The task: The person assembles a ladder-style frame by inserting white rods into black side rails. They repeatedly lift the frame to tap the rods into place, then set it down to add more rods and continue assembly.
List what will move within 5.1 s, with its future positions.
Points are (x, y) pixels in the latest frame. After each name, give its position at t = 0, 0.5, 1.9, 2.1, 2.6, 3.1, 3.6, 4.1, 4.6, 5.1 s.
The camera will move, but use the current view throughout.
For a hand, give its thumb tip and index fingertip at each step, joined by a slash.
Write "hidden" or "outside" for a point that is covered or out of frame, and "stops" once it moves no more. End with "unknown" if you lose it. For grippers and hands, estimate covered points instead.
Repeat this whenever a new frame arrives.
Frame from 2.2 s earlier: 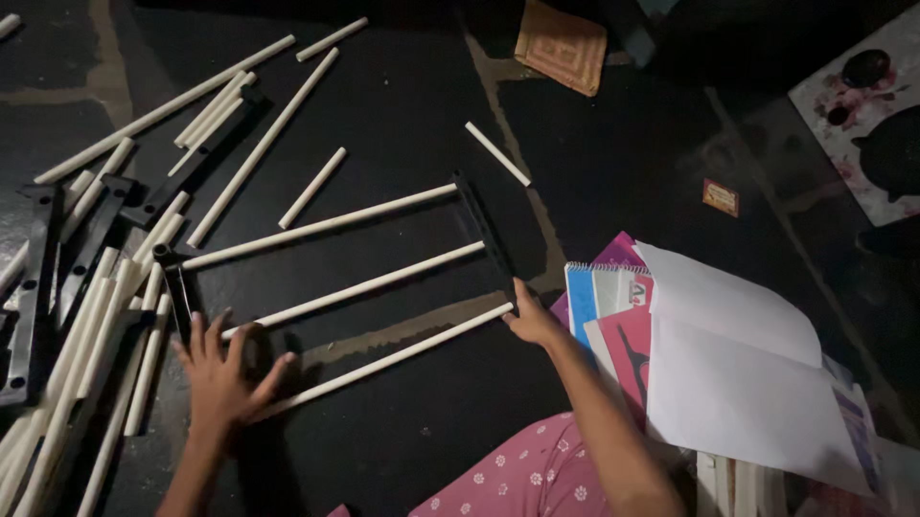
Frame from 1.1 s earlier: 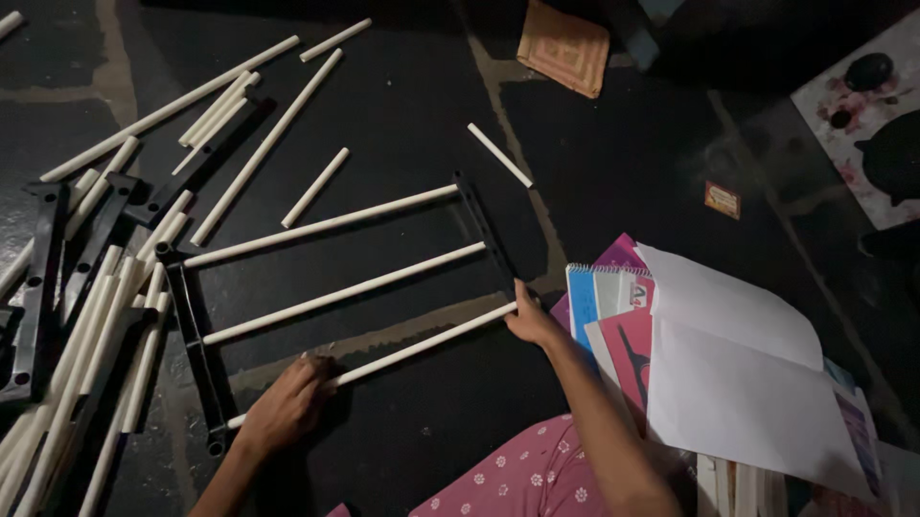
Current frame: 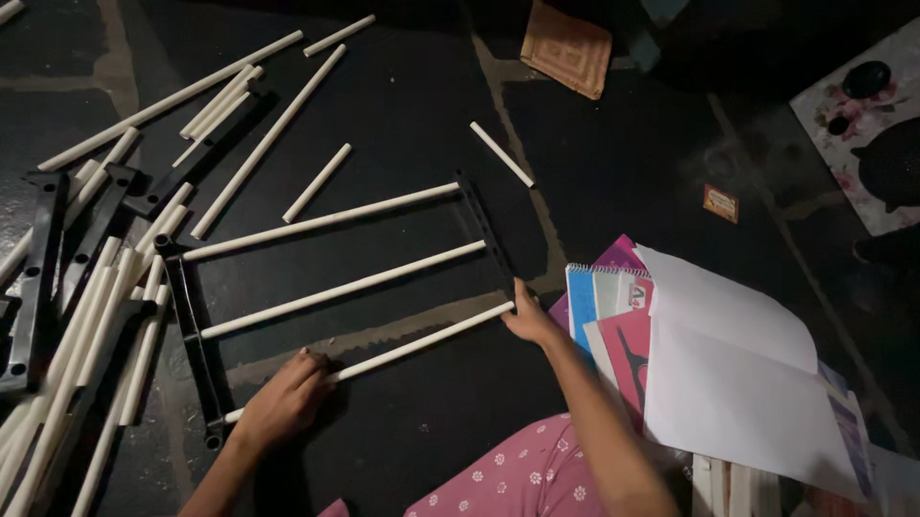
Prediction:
ladder-style frame with three white rods: (345, 289) (345, 289) (346, 290) (345, 290) (344, 290) (344, 290) (343, 292) (340, 291) (349, 253) (372, 189)
black plastic side rail: (191, 337) (192, 337) (193, 338) (191, 340) (190, 338) (192, 339) (188, 340) (184, 341) (182, 340) (238, 348)
left hand: (326, 389)/(332, 371) (326, 386)/(327, 369) (326, 387)/(334, 374) (328, 385)/(334, 370) (328, 386)/(332, 367) (328, 386)/(333, 373) (327, 389)/(331, 379) (326, 391)/(330, 378) (322, 369)/(326, 350) (384, 329)/(383, 315)
right hand: (500, 311)/(514, 274) (502, 313)/(517, 275) (498, 313)/(515, 274) (496, 316)/(514, 272) (492, 310)/(511, 266) (497, 313)/(515, 275) (498, 317)/(518, 278) (499, 309)/(513, 272) (546, 235)/(528, 222) (597, 120)/(572, 90)

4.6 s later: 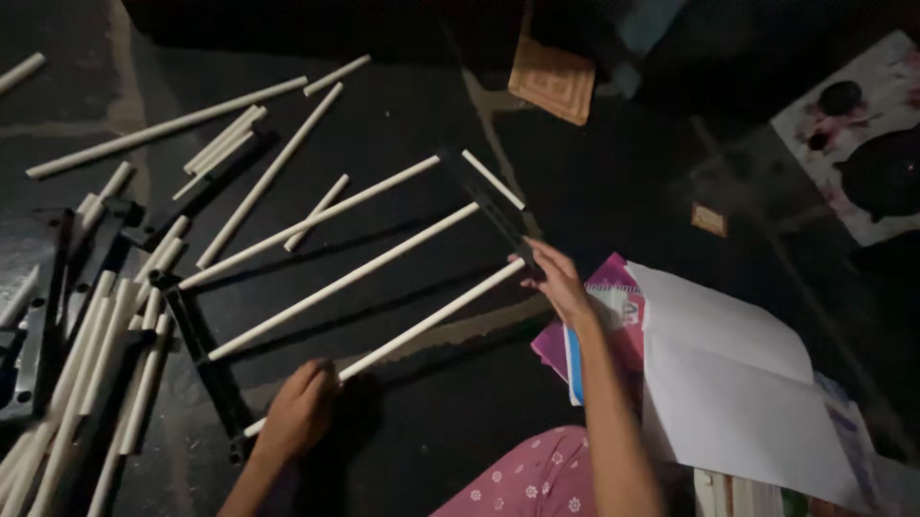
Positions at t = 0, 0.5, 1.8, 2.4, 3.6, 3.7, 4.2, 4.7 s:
ladder-style frame with three white rods: (354, 277) (373, 216) (217, 311) (170, 366) (308, 393) (306, 375) (331, 365) (313, 401)
black plastic side rail: (201, 362) (253, 364) outside outside outside outside outside outside
left hand: (330, 388)/(333, 369) (387, 346)/(387, 333) (436, 263)/(444, 263) (428, 270)/(437, 263) (286, 145)/(289, 81) (280, 115)/(287, 43) (97, 91)/(113, 88) (60, 118)/(52, 20)
right hand: (538, 253)/(521, 242) (567, 147)/(546, 123) (474, 209)/(437, 190) (429, 282)/(384, 167) outside (386, 173)/(423, 15) outside (179, 87)/outside

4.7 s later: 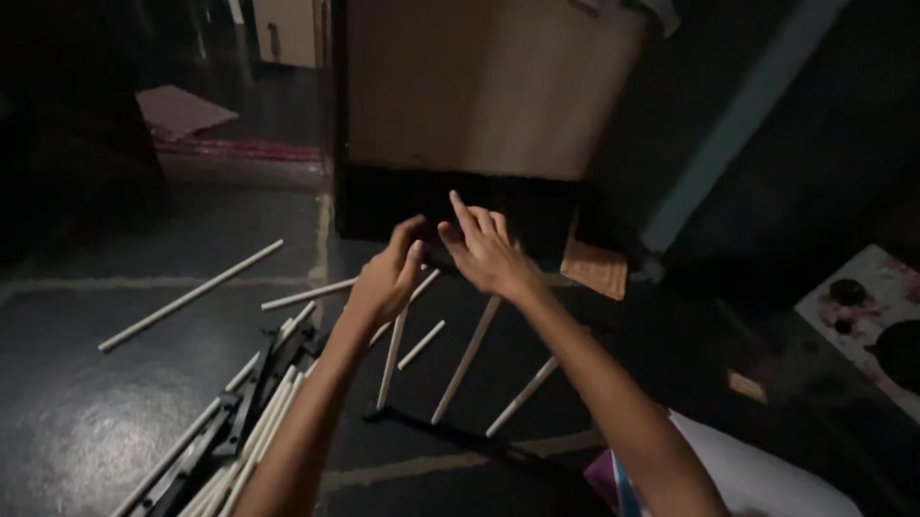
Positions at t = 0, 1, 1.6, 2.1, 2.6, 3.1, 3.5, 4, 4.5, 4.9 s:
ladder-style frame with three white rods: (467, 355) (476, 381) (480, 370) (480, 374) (476, 374) (478, 373) (473, 372) (478, 371) (469, 380) (470, 379)
black plastic side rail: (434, 428) (445, 453) (445, 446) (452, 449) (451, 446) (456, 446) (448, 447) (454, 441) (445, 447) (444, 445)
left hand: (418, 244)/(419, 219) (422, 335)/(429, 322) (412, 337)/(424, 325) (409, 338)/(418, 329) (406, 338)/(415, 327) (404, 341)/(415, 335) (396, 377)/(408, 369) (399, 373)/(412, 365) (400, 378)/(409, 366) (397, 375)/(410, 373)
right hand: (440, 237)/(458, 193) (360, 248)/(374, 200) (435, 245)/(428, 204) (483, 239)/(492, 180) (551, 242)/(558, 202) (597, 222)/(590, 189) (529, 215)/(525, 180) (430, 249)/(432, 197) (408, 237)/(400, 170) (396, 240)/(401, 166)

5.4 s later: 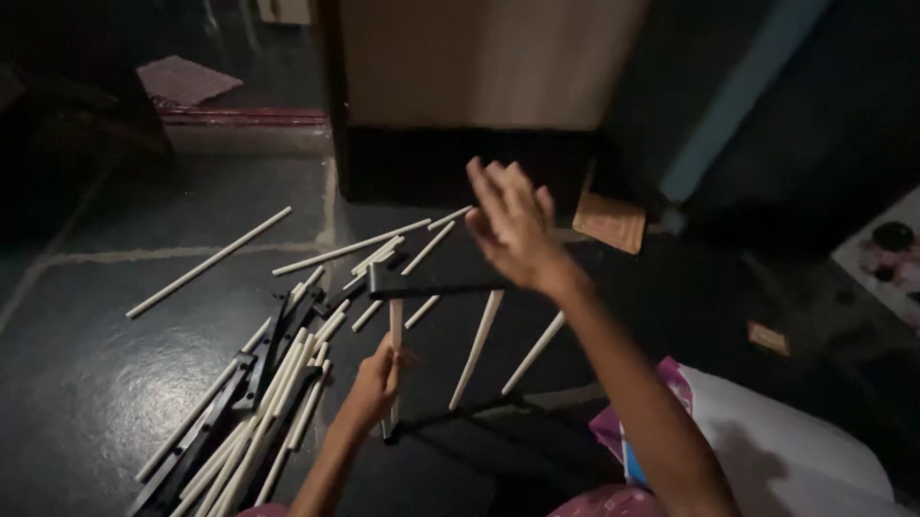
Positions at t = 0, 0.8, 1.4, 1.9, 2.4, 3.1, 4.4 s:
ladder-style frame with three white rods: (477, 345) (460, 305) (443, 386) (451, 399) (456, 371) (458, 403) (445, 378)
black plastic side rail: (453, 414) (481, 405) (332, 371) (339, 397) (335, 372) (327, 413) (336, 385)
left hand: (400, 351)/(410, 347) (407, 366)/(407, 354) (438, 445)/(442, 445) (400, 458)/(384, 460) (342, 432)/(325, 412) (336, 379)/(324, 350) (340, 412)/(323, 401)
right hand: (467, 224)/(478, 165) (694, 300)/(678, 278) (552, 417)/(568, 401) (559, 441)/(573, 420) (569, 416)/(585, 385) (575, 374)/(581, 348) (561, 394)/(561, 378)

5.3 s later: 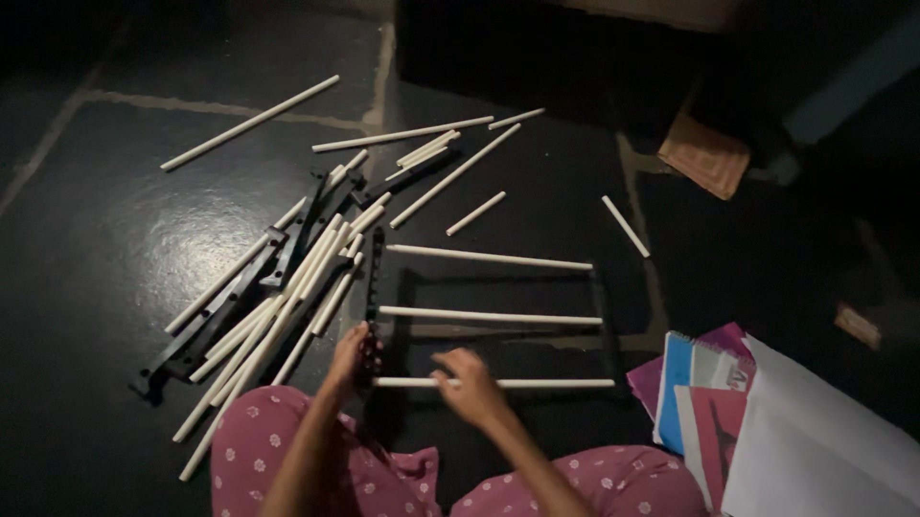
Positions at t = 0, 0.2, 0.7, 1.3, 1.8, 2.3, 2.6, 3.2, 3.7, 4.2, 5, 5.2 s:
black plastic side rail: (372, 312) (377, 324) (376, 328) (375, 329) (375, 327) (368, 317) (371, 324) (370, 323) (371, 336) (367, 349) (361, 324) (362, 332)
left hand: (363, 325)/(371, 335) (369, 332)/(384, 342) (371, 338)/(386, 347) (370, 340)/(383, 342) (369, 337)/(379, 337) (357, 326)/(373, 346) (364, 311)/(375, 325) (365, 306)/(369, 308) (366, 300)/(373, 319) (361, 272)/(369, 277) (349, 369)/(371, 338) (358, 393)/(377, 371)
right hand: (434, 377)/(434, 359) (386, 403)/(390, 397) (388, 411)/(395, 405) (387, 415)/(395, 406) (382, 410)/(398, 403) (389, 378)/(401, 348) (386, 329)/(388, 324) (378, 325)/(385, 315) (381, 267)/(379, 249) (378, 277)/(377, 271) (403, 281)/(398, 259) (414, 297)/(407, 272)

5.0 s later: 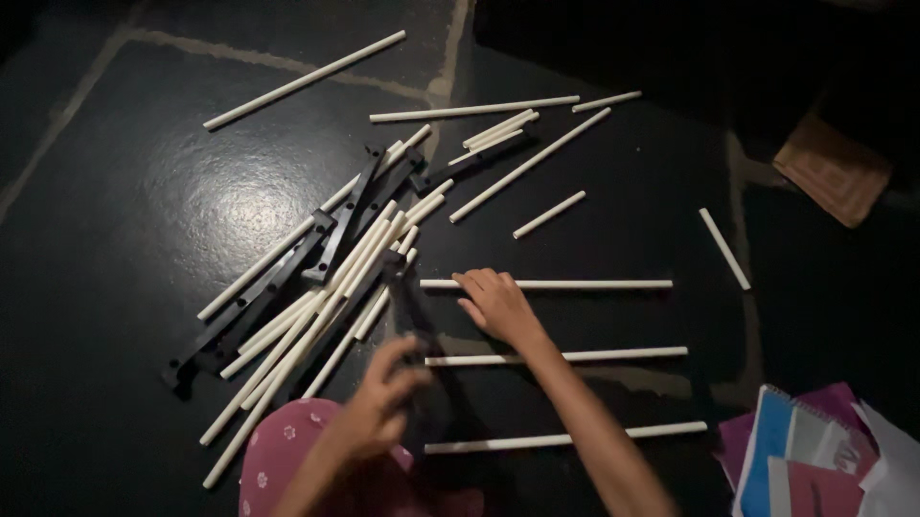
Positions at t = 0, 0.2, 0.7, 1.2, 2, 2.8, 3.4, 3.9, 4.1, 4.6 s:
ladder-style frame with three white rods: (555, 356) (553, 356) (556, 364) (557, 352) (565, 340) stops
black plastic side rail: (413, 359) (409, 359) (410, 365) (404, 345) (421, 325) (420, 321) (426, 317) stops
left hand: (395, 412)/(424, 380) (400, 432)/(424, 409) (421, 389)/(399, 355) (404, 361)/(398, 331) (415, 345)/(415, 326) (407, 332)/(406, 314) (417, 335)/(416, 317) stops
right hand: (460, 304)/(456, 277) (472, 325)/(467, 296) (450, 385)/(448, 359) (452, 356)/(452, 346) (461, 332)/(454, 324) (444, 405)/(440, 393) (443, 397)/(439, 384) (446, 376)/(449, 360) (452, 331)/(451, 306) (464, 329)/(444, 312)

